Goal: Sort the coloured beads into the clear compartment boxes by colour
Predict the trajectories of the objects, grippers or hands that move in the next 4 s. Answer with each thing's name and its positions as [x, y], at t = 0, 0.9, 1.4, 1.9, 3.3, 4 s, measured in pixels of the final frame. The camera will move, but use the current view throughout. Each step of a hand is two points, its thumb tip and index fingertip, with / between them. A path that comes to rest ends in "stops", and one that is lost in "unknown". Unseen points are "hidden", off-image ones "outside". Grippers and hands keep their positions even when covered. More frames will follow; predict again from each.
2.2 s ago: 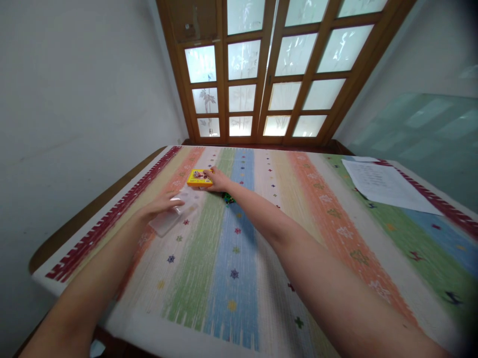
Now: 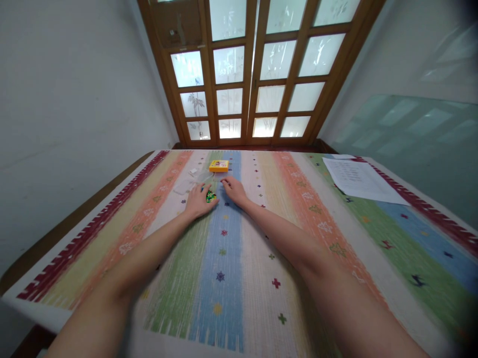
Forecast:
left hand: [217, 199]/[211, 186] [194, 181]/[191, 174] [193, 177]/[193, 168] [195, 173]/[195, 171] [249, 219]/[247, 199] [249, 217]/[247, 197]
right hand: [223, 181]/[219, 181] [226, 179]/[224, 168] [228, 183]/[228, 172] [226, 188]/[224, 174] [254, 218]/[256, 199] [255, 216]/[256, 200]

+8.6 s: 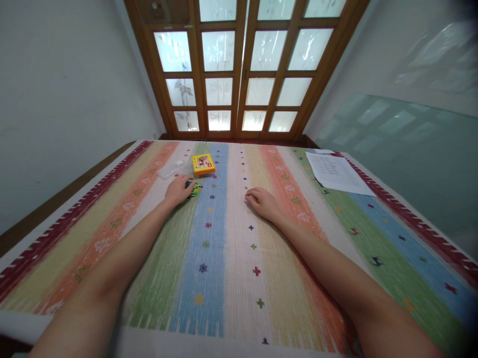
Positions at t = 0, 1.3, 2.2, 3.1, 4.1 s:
pile of coloured beads: [193, 189] [243, 199] [239, 199] stops
left hand: [196, 183]/[196, 181] [251, 203]/[254, 200] [239, 199]/[240, 191] [228, 188]/[232, 185] [203, 173]/[196, 164]
right hand: [248, 197]/[246, 198] [265, 185]/[261, 191] [263, 187]/[259, 192] [262, 187]/[259, 192] [202, 172]/[213, 162]

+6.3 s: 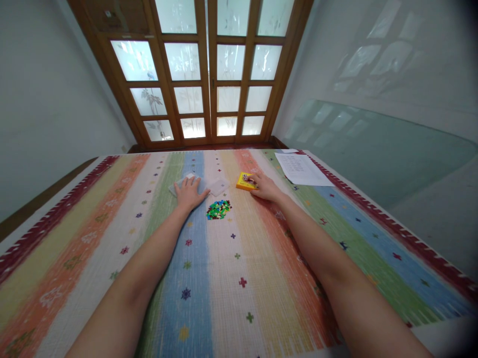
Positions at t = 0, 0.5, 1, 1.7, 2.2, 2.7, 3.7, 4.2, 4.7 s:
left hand: [209, 190]/[201, 180] [211, 194]/[213, 187] [212, 193]/[214, 188] [218, 195]/[220, 189] [216, 196]/[218, 189] [214, 196]/[218, 190] [215, 193]/[215, 180] [224, 194]/[221, 176] [227, 193]/[224, 178]
right hand: [251, 192]/[247, 180] [263, 179]/[261, 174] unknown

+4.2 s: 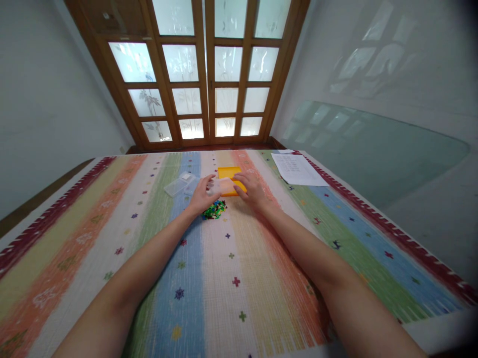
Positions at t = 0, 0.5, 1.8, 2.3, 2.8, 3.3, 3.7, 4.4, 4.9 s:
clear hinged plastic box: [222, 187] [219, 189] [227, 190] [232, 189] [231, 186] [260, 182] [258, 181] [256, 181] [255, 180]
clear hinged plastic box: [193, 186] [193, 186] [193, 186] [193, 186] [193, 186] [194, 186] [194, 187] [203, 187] [204, 187]
left hand: [219, 194]/[216, 176] [222, 193]/[219, 178] [226, 200]/[221, 175] [225, 206]/[227, 179] [224, 201]/[219, 175] [199, 187]/[198, 179] [199, 190]/[195, 181] [204, 194]/[202, 184] [203, 194]/[199, 182]
right hand: [235, 185]/[232, 179] [229, 189]/[225, 187] [238, 176]/[236, 182] [240, 176]/[241, 183] [238, 178]/[237, 180] [269, 172]/[267, 174] [268, 176]/[270, 174] [253, 183]/[251, 177] [251, 182]/[248, 181]

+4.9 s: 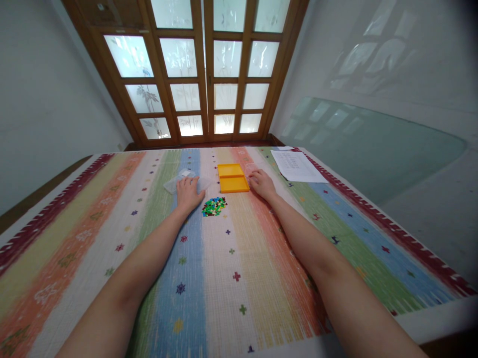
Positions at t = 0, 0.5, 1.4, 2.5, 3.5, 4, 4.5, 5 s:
clear hinged plastic box: [204, 184] [204, 184] [205, 184] [216, 189] [219, 189] [228, 194] [207, 185] [196, 184]
left hand: [203, 191]/[199, 178] [204, 191]/[199, 179] [207, 188]/[203, 174] [221, 190]/[215, 179] [223, 195]/[219, 179] [223, 194]/[225, 179] [202, 185]/[203, 173] [192, 184]/[194, 178]
right hand: [251, 179]/[248, 177] [255, 181]/[250, 182] [253, 183]/[249, 184] [227, 191]/[222, 189] [230, 187]/[225, 187] [241, 172]/[237, 173] [242, 169]/[239, 173] [239, 173]/[236, 179]

